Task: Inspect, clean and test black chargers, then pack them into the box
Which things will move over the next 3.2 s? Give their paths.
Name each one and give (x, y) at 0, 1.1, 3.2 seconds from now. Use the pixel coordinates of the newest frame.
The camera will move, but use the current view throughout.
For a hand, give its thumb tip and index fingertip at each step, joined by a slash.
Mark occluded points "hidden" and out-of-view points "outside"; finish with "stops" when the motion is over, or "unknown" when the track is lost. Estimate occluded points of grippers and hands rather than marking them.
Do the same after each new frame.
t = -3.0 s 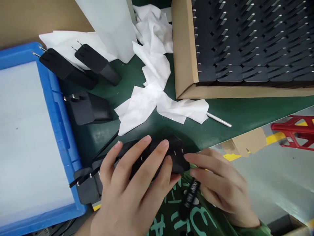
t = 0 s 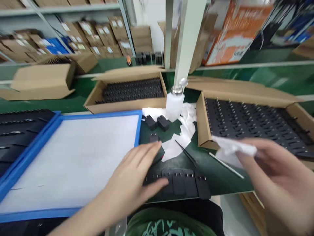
white cleaning wipe: (232, 150) hidden (157, 189)
translucent white dispenser bottle: (175, 105) (163, 83) (166, 112)
left hand: (167, 172)/(164, 141) (203, 92)/(199, 82) (154, 196)/(156, 160)
right hand: (230, 134)/(229, 130) (197, 81)/(199, 79) (161, 211)/(148, 194)

